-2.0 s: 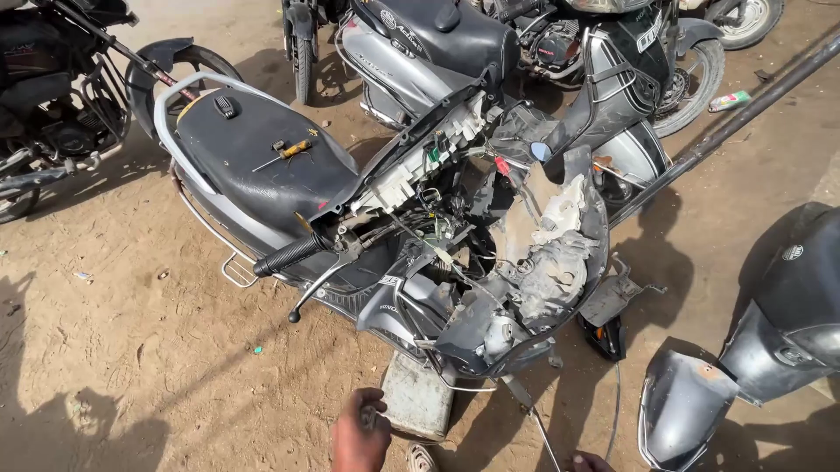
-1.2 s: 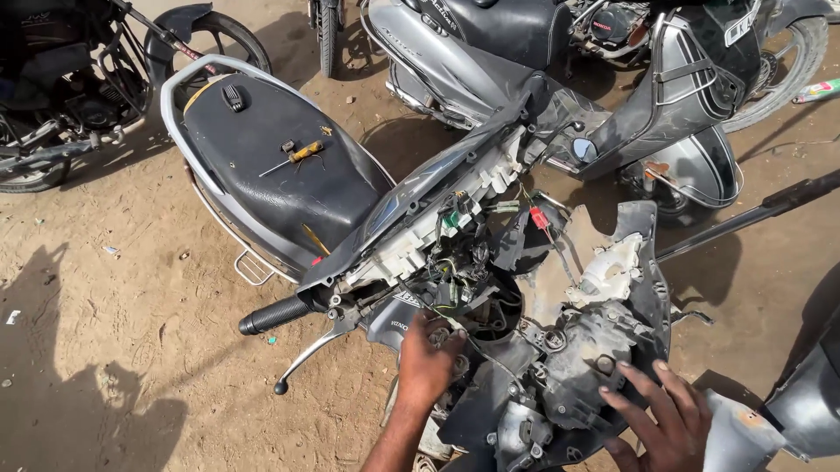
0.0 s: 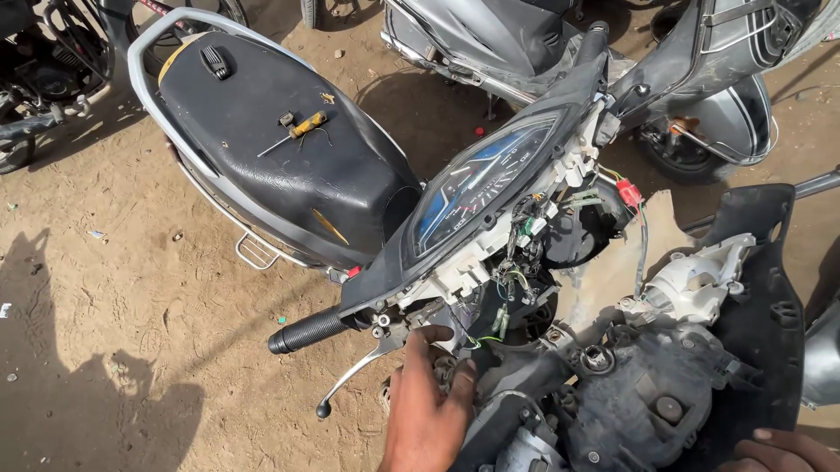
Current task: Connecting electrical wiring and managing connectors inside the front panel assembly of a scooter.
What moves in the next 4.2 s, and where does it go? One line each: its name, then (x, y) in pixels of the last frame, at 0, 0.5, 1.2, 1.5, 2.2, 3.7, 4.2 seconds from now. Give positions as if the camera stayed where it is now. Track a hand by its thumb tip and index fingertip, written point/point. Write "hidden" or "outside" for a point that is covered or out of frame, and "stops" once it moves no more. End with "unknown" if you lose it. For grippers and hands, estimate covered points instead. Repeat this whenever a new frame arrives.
black headlight cowl assembly: (643, 383) (635, 375) (618, 360) (620, 357) (629, 355) (669, 307) (706, 308)
white wired connector plug: (505, 350) (486, 354) hidden hidden hidden hidden hidden
dirty crumpled rag: (442, 370) (443, 372) hidden hidden (462, 328) hidden hidden
left hand: (467, 363)/(451, 335) (463, 350)/(460, 329) (476, 369)/(483, 342) (466, 342)/(479, 310) (481, 313)/(469, 294) (593, 347)/(611, 311) (543, 305)/(547, 288)

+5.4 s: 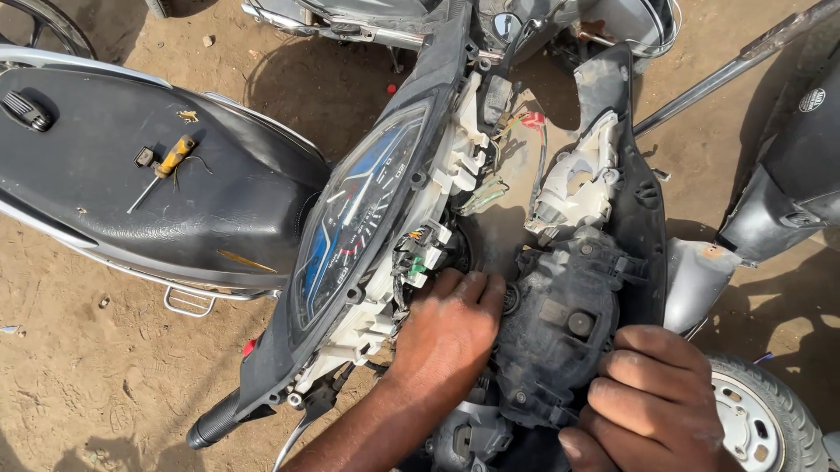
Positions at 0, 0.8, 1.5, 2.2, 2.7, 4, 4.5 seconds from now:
black headlight cowl assembly: (564, 312) (565, 310) (586, 282) (584, 293) stops
connector socket with green wire: hidden hidden (445, 419) (404, 419) hidden hidden hidden
white wired connector plug: hidden hidden (459, 427) (411, 430) (456, 408) (443, 395) (443, 398)
left hand: (474, 325)/(491, 278) (467, 398)/(485, 347) (434, 411)/(417, 380) (384, 391)/(367, 382) (427, 420)/(436, 367) (415, 425)/(422, 363) (414, 421)/(422, 363)
right hand: (554, 422)/(591, 410) (540, 449)/(581, 439) (516, 418)/(512, 338) (431, 451)/(408, 390) (458, 412)/(453, 391) (459, 414)/(463, 403) (460, 414)/(469, 400)

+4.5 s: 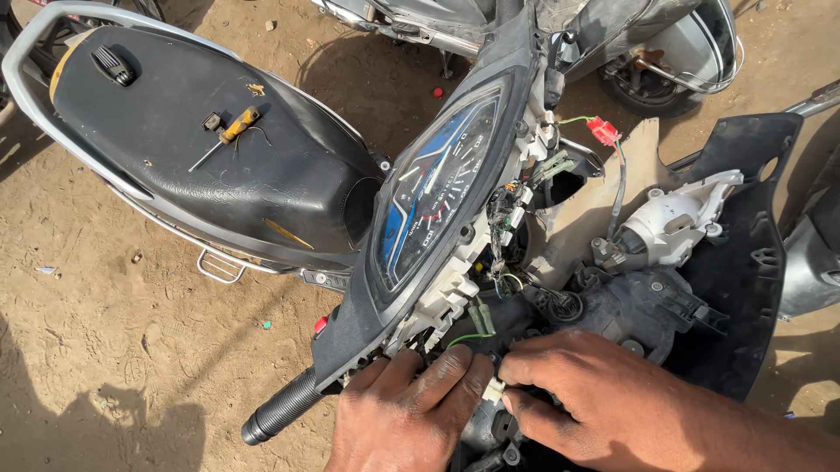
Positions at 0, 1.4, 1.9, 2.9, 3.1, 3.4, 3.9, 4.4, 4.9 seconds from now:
connector socket with green wire: hidden hidden (435, 305) (443, 301) (448, 300) (457, 299) (470, 297) (465, 293) hidden
white wired connector plug: (493, 391) (496, 388) (501, 384) (477, 330) (465, 330) (467, 326) (471, 321) (468, 320) (471, 312)
left hand: (462, 408)/(476, 354) (464, 403)/(475, 351) (427, 372)/(445, 318) (428, 350)/(439, 304) (428, 349)/(439, 313) (445, 335)/(444, 310) (423, 342)/(442, 295) (425, 333)/(454, 288) (436, 322)/(449, 289)
right hand: (511, 408)/(517, 397) (507, 413)/(505, 383) (501, 410)/(513, 391) (470, 345)/(478, 343) (463, 339)/(461, 333) (467, 339)/(454, 335) (467, 336)/(466, 337) (468, 332)/(459, 326) (467, 328)/(463, 323)

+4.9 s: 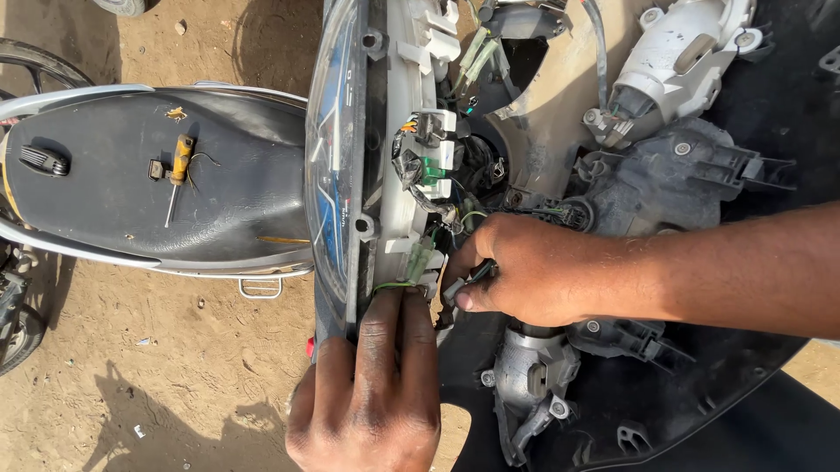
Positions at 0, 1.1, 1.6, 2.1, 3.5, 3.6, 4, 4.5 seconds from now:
speedometer panel: (365, 155) (363, 154) (361, 152) (361, 147) (358, 148) (355, 148) (356, 143) (353, 141)
white wired connector plug: (454, 290) (438, 283) hidden hidden hidden hidden hidden hidden
left hand: (401, 340)/(400, 296) (404, 351)/(401, 296) (401, 346)/(393, 294) (391, 342)/(408, 288) (392, 349)/(408, 296) (399, 343)/(404, 296) (377, 361)/(407, 298) (386, 364)/(406, 293)
right hand: (452, 314)/(451, 303) (441, 306)/(427, 310) (441, 300)/(428, 310) (440, 299)/(432, 313) (448, 305)/(439, 308) (444, 300)/(437, 311) (453, 301)/(436, 301) (454, 304)/(438, 293)

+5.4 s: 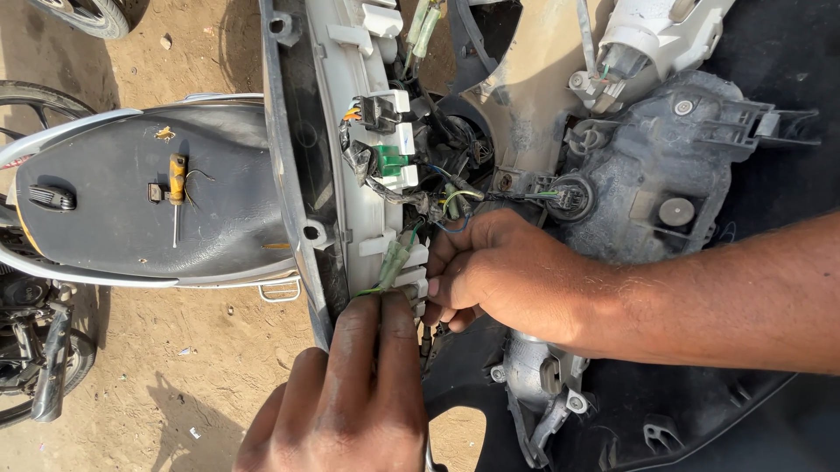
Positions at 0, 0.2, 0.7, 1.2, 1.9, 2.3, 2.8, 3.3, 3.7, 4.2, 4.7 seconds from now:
speedometer panel: (315, 147) (318, 145) (314, 146) (315, 146) (316, 148) (309, 151) (309, 148) (300, 147) (298, 142) (292, 147) (296, 149)
dirty crumpled rag: hidden hidden (271, 367) (276, 360) (283, 353) hidden hidden hidden hidden hidden (264, 412)
left hand: (385, 361)/(392, 295) (392, 346)/(377, 293) (384, 344)/(383, 303) (390, 348)/(393, 301) (395, 350)/(399, 300) (394, 360)/(399, 306) (383, 358)/(387, 304) (378, 359)/(389, 305) (387, 357)/(389, 303) (388, 342)/(393, 300) (376, 340)/(371, 289)
right hand: (442, 295)/(432, 293) (438, 295)/(432, 295) (440, 297)/(430, 297) (436, 304)/(430, 302) (434, 293)/(425, 294) (438, 299)/(427, 302) (434, 300)/(423, 304) (434, 293)/(426, 297) (436, 296)/(425, 295) (427, 294)/(415, 287) (424, 292)/(411, 294)

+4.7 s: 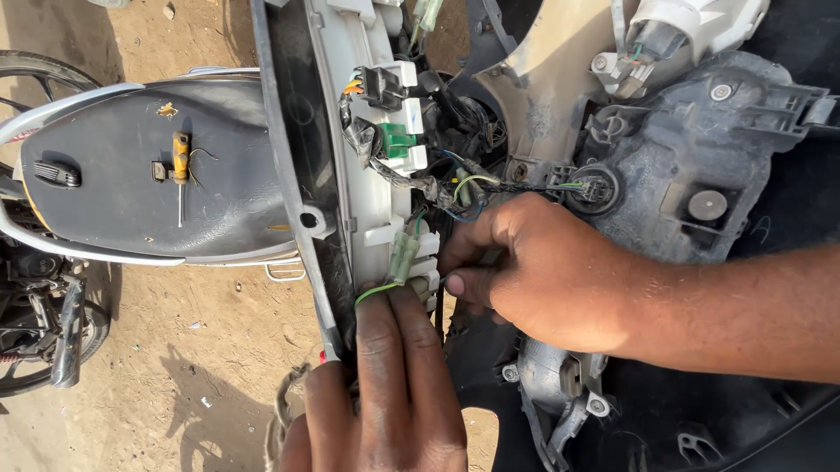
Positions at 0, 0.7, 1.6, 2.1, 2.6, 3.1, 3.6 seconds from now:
black headlight cowl assembly: (676, 187) (676, 187) (676, 187) (676, 187) (690, 196) (707, 215) (729, 227)
speedometer panel: (315, 131) (318, 98) (328, 91) (324, 115) (346, 180) (345, 155) (352, 156)
connector socket with green wire: (416, 287) (430, 271) (435, 280) (438, 286) (390, 329) stops
dirty crumpled rag: (282, 413) (306, 374) (300, 385) (324, 333) (314, 411) (296, 400) (303, 355)
left hand: (398, 338)/(394, 284) (426, 313)/(411, 282) (431, 307)/(431, 346) (425, 360)/(426, 298) (362, 367)/(338, 336) (354, 372)/(336, 352) (333, 334)/(305, 323)
right hand: (447, 286)/(433, 287) (478, 273)/(447, 267) (500, 269)/(464, 267) (651, 221)/(602, 182) outside outside outside

